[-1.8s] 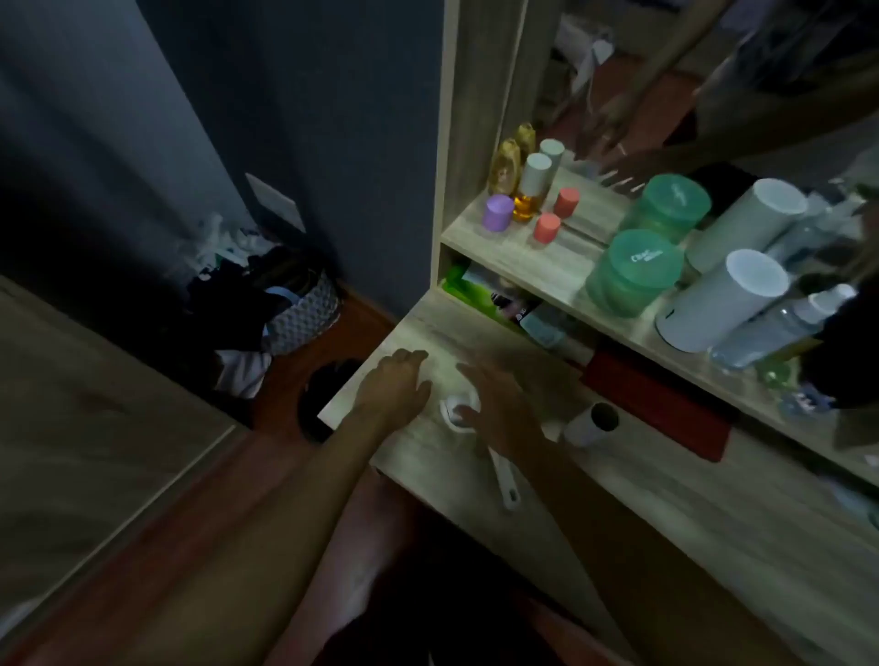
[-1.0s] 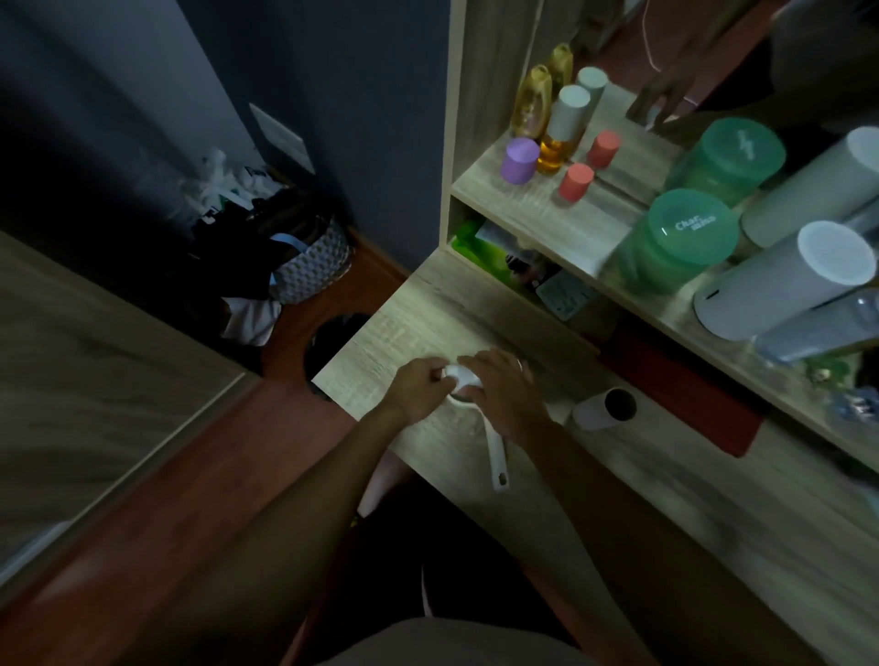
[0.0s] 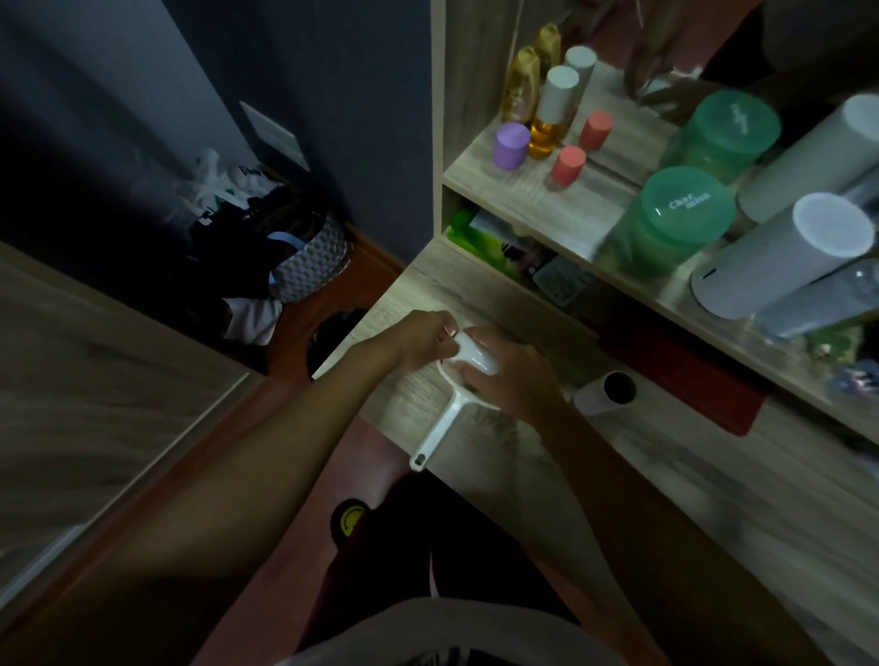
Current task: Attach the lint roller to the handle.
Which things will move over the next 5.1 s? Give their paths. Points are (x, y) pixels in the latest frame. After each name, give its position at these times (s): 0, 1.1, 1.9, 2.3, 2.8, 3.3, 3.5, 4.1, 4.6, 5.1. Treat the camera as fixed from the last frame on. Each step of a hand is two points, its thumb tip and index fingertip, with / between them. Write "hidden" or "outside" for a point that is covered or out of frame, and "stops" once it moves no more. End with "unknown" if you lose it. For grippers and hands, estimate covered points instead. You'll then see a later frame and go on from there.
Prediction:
white Y-shaped lint roller handle: (460, 398) (456, 375) (461, 372) (467, 374) (436, 366) (442, 361) (431, 354) stops
white lint roll: (475, 354) (486, 328) (498, 347) (505, 354) (517, 354) (516, 378) (512, 373) (533, 351) (547, 351) (508, 343)
left hand: (457, 346)/(456, 331) (478, 313)/(482, 308) (466, 334)/(481, 303) (470, 331)/(489, 310) (425, 327)/(438, 306) (439, 312)/(429, 295) (477, 314)/(487, 324) (476, 346)/(477, 338) (481, 414)/(492, 388) (484, 278)/(467, 268)
right hand: (458, 363)/(467, 332) (468, 331)/(481, 306) (489, 328)/(493, 312) (499, 330)/(501, 320) (516, 328)/(510, 332) (506, 349)/(500, 360) (498, 346)/(497, 353) (521, 319)/(529, 329) (553, 335)/(526, 338) (506, 321)/(480, 329)

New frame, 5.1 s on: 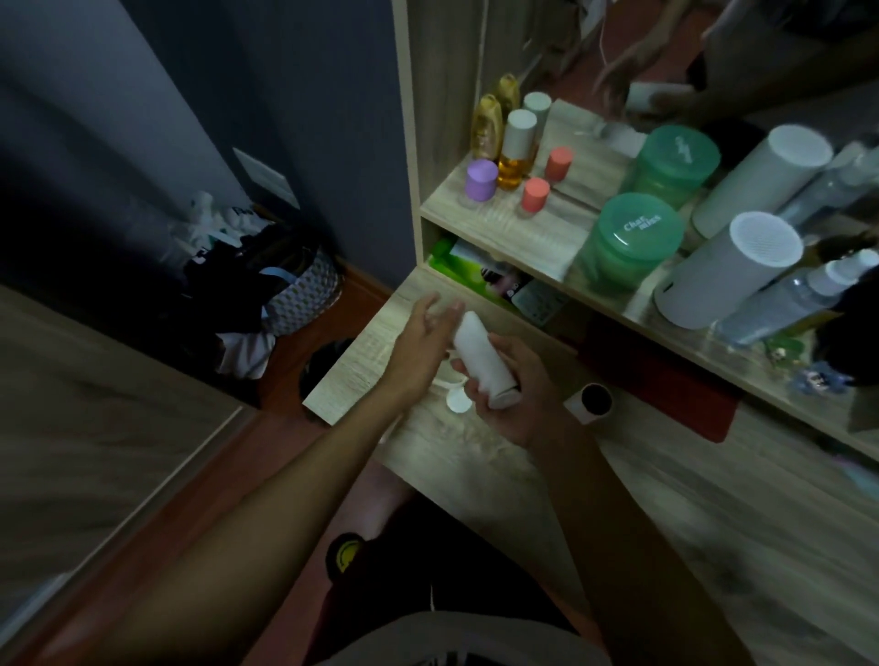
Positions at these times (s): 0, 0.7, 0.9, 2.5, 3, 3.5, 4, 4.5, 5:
white lint roll: (485, 360) (411, 341) (406, 346) (230, 332) (300, 369) (339, 390) (354, 394) stops
round white end cap: hidden hidden (512, 390) (497, 400) stops
left hand: (459, 299)/(445, 292) (381, 297)/(390, 306) (374, 302)/(384, 311) (151, 314)/(163, 315) unknown
right hand: (483, 339)/(459, 348) (499, 390)/(496, 386) (504, 399)/(497, 389) (236, 295)/(249, 279) (290, 385)/(315, 374) (334, 402)/(357, 390) (337, 395)/(360, 383) (257, 342)/(289, 324) (217, 262)/(272, 219)

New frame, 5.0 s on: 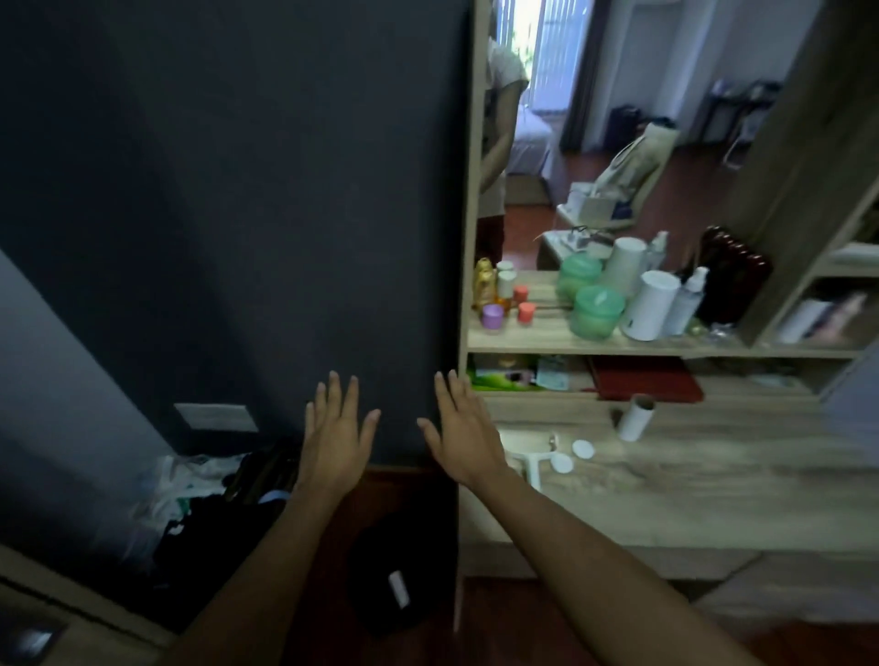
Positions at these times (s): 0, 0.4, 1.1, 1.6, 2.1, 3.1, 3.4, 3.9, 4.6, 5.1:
white lint roll: (636, 417) (636, 417) (636, 417) (636, 417) (627, 414) (609, 406) (593, 400) (558, 411) (528, 423) (548, 415)
round white end cap: (562, 463) (562, 463) (562, 463) (562, 463) (569, 448) (585, 416) (569, 411) hidden hidden hidden
round white end cap: (582, 449) (582, 449) (582, 449) (582, 449) (582, 449) (582, 449) (582, 449) (582, 449) (579, 419) (575, 393)
left hand: (373, 409)/(350, 375) (509, 387)/(486, 354) (581, 390)/(577, 369) (587, 418)/(578, 400) (581, 463)/(567, 451) (595, 403)/(589, 403) (582, 400)/(566, 395) (551, 402)/(527, 403) (520, 417)/(505, 423) (532, 413)/(525, 414)
right hand: (421, 415)/(443, 370) (569, 392)/(591, 344) (655, 407)/(667, 364) (645, 427)/(630, 379) (640, 410)/(629, 394) (625, 399)/(614, 395) (609, 393)/(600, 385) (576, 389)/(563, 392) (574, 417)/(562, 411) (574, 392)/(575, 381)

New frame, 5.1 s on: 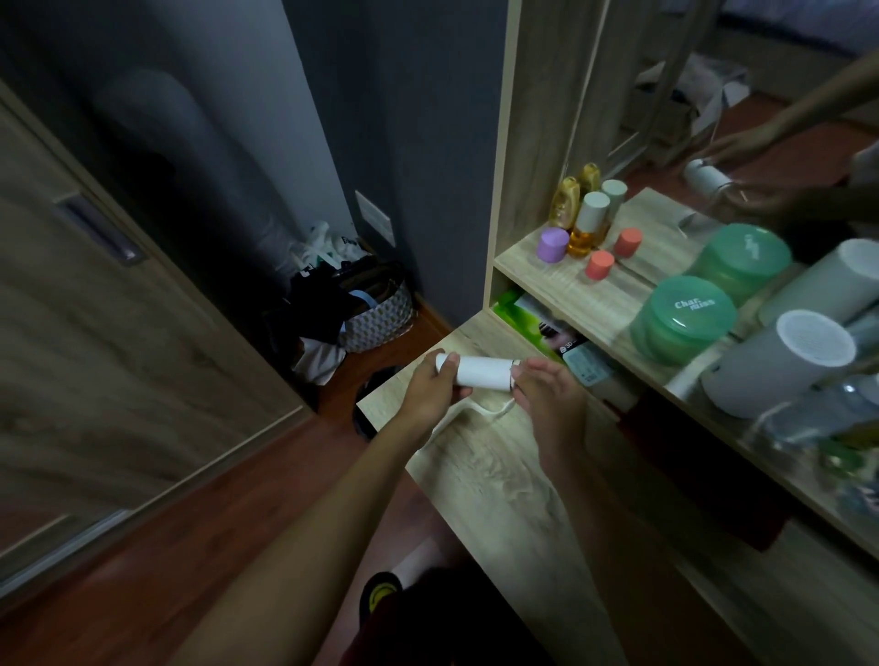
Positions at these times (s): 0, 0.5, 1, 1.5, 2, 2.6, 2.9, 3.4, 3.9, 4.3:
white Y-shaped lint roller handle: (463, 405) (463, 405) (463, 405) (463, 405) (463, 405) (503, 392) (505, 392) (523, 383) (529, 382) (529, 387)
white lint roll: (477, 372) (484, 376) (503, 381) (474, 370) (414, 357) (428, 344) (464, 350) (491, 346) (495, 349) (500, 356)
left hand: (450, 354)/(456, 354) (459, 361)/(463, 363) (482, 366)/(488, 377) (470, 348)/(479, 341) (401, 333)/(420, 345) (420, 324)/(441, 337) (456, 328)/(480, 335) (490, 318)/(504, 319) (494, 320)/(507, 314) (496, 329)/(509, 316)
right hand: (516, 373)/(527, 363) (522, 375)/(525, 366) (518, 372)/(529, 351) (508, 363)/(509, 353) (466, 402)/(478, 422) (477, 400)/(495, 338) (445, 414)/(511, 302) (470, 408)/(539, 297) (478, 415)/(544, 297) (475, 415)/(547, 303)

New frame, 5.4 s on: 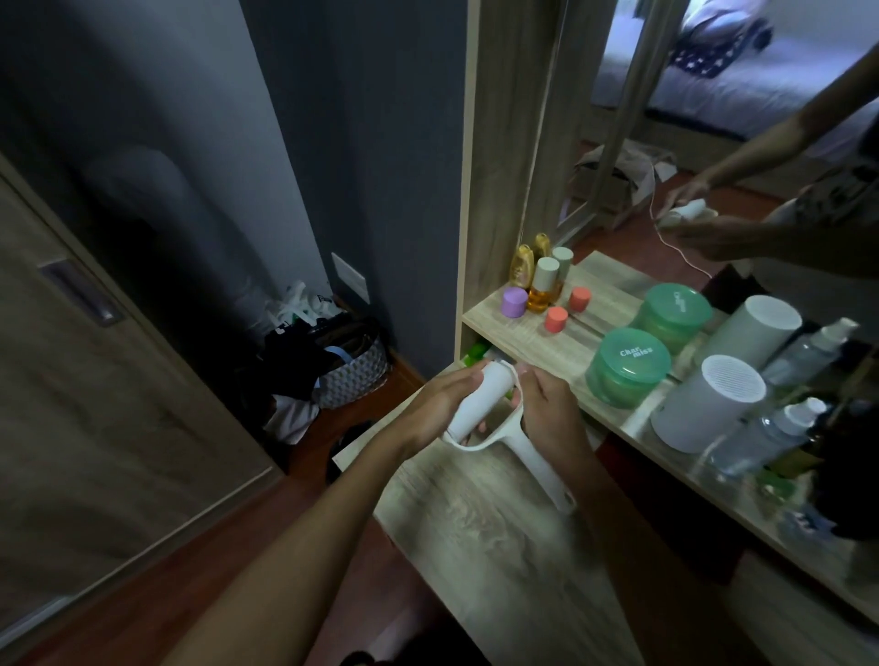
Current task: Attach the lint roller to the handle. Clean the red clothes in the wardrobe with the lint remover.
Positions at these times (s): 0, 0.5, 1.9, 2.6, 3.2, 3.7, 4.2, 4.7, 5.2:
white Y-shaped lint roller handle: (510, 431) (505, 412) outside (108, 314) (137, 326) (112, 333) (22, 347) outside outside
white lint roll: (479, 401) (473, 381) outside (107, 300) (137, 316) (112, 324) (20, 335) outside outside
wooden sliding wardrobe door: (103, 412) (103, 412) (103, 412) (103, 412) outside outside outside outside outside
left hand: (480, 373)/(496, 360) (474, 353)/(487, 339) outside outside/(13, 281) (34, 315)/(54, 275) (9, 333)/(32, 287) outside outside outside
right hand: (523, 367)/(513, 394) (505, 350)/(488, 361) outside/(46, 287) (110, 321)/(141, 292) (138, 332)/(166, 307) (114, 341)/(141, 315) (22, 358)/(57, 328) outside outside

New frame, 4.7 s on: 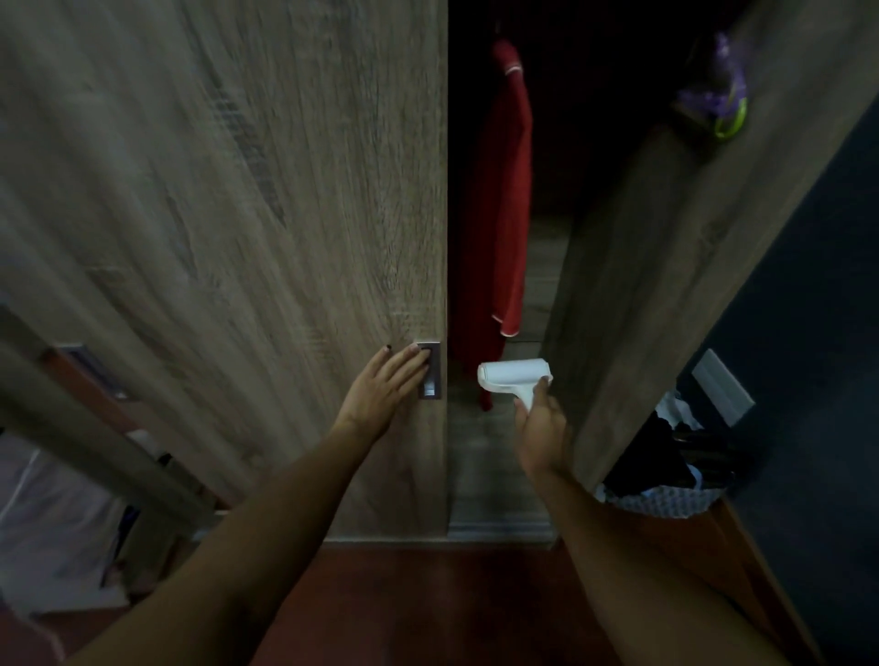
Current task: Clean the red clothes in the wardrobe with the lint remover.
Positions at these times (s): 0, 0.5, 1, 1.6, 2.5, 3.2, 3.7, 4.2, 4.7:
white Y-shaped lint roller handle: (523, 391) (449, 395) (430, 397) (488, 361) (622, 195) (538, 156) (488, 159) (494, 173) (471, 251)
white lint roll: (515, 372) (437, 377) (417, 379) (477, 335) (605, 157) (517, 125) (466, 125) (469, 143) (450, 235)
wooden sliding wardrobe door: (268, 268) (146, 289) (83, 293) (85, 229) stops
red polo shirt on a hanger: (494, 220) (494, 220) (494, 220) (494, 220) (506, 207) (463, 230) (450, 232) (451, 230) (442, 214)
left hand: (394, 399)/(427, 356) (312, 402)/(329, 358) (267, 406)/(278, 357) (366, 340)/(370, 311) (531, 185)/(496, 136) (407, 185)/(407, 191) (393, 183)/(378, 199) (427, 192)/(390, 200) (404, 191)/(371, 199)
right hand: (519, 403)/(546, 378) (445, 409)/(471, 381) (425, 409)/(449, 376) (476, 387)/(501, 351) (613, 205)/(648, 173) (535, 165)/(556, 130) (485, 172)/(501, 142) (491, 182)/(502, 151) (471, 259)/(478, 229)

